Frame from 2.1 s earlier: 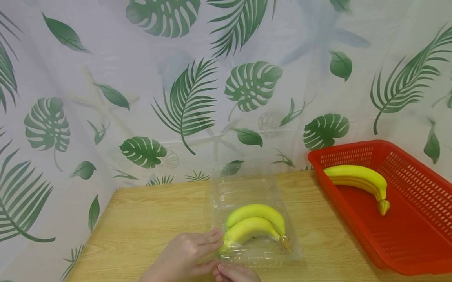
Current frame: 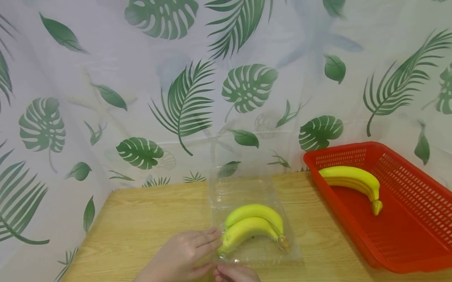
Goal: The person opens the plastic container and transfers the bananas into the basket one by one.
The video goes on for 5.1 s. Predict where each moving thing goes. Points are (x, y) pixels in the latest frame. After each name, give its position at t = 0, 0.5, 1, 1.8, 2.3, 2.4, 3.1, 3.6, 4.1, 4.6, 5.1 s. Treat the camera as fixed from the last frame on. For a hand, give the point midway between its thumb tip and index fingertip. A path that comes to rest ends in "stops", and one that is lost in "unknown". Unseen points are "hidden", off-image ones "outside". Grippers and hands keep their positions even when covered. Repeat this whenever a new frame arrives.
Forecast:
clear plastic clamshell container: (256, 233) (256, 231) (255, 229) (255, 227) (255, 226) (255, 225) stops
left hand: (227, 242) (225, 233) (222, 219) (220, 200) (219, 192) (219, 191) (219, 184) (220, 179) stops
right hand: (223, 256) (223, 256) (223, 256) (223, 255) (223, 256) (223, 257) (224, 257) (224, 257) (223, 256) (221, 260) (215, 265)

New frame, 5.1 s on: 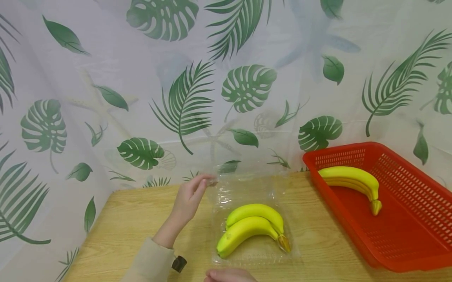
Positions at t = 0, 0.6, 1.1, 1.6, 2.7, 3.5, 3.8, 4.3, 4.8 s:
right hand: (214, 264) (218, 253) (225, 243) (237, 226) (262, 207) (277, 200) stops

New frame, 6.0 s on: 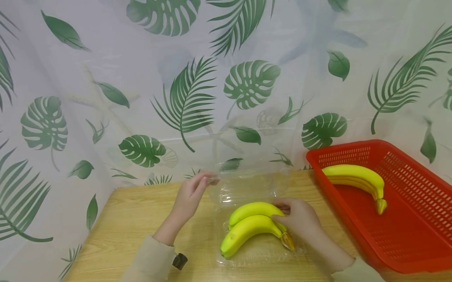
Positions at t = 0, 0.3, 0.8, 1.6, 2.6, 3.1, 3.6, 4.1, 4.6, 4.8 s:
bunch of yellow bananas: (256, 220) (257, 220) (258, 219) (259, 220) (258, 219) (257, 215) (259, 212) (259, 210) stops
right hand: (274, 203) (274, 203) (274, 202) (274, 204) (272, 202) (273, 199) (275, 195) (275, 193) stops

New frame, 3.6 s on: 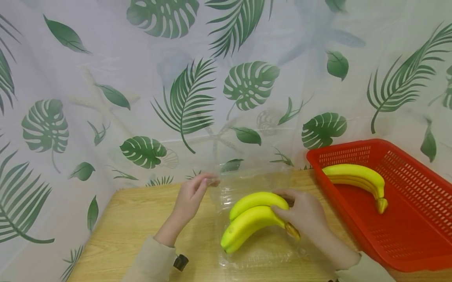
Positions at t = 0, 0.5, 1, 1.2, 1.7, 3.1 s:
bunch of yellow bananas: (259, 211) (259, 210) (260, 209) (261, 208) (267, 207) (300, 196)
right hand: (275, 195) (275, 193) (276, 191) (277, 191) (282, 189) (317, 177)

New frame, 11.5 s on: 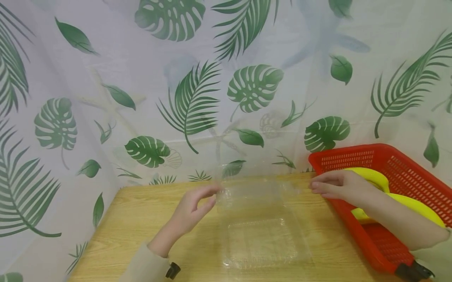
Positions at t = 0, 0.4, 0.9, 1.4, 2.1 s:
left hand: (228, 189) (229, 199) (230, 210) (229, 220) (229, 236)
right hand: (311, 181) (303, 187) (299, 199) (297, 207) (298, 218)

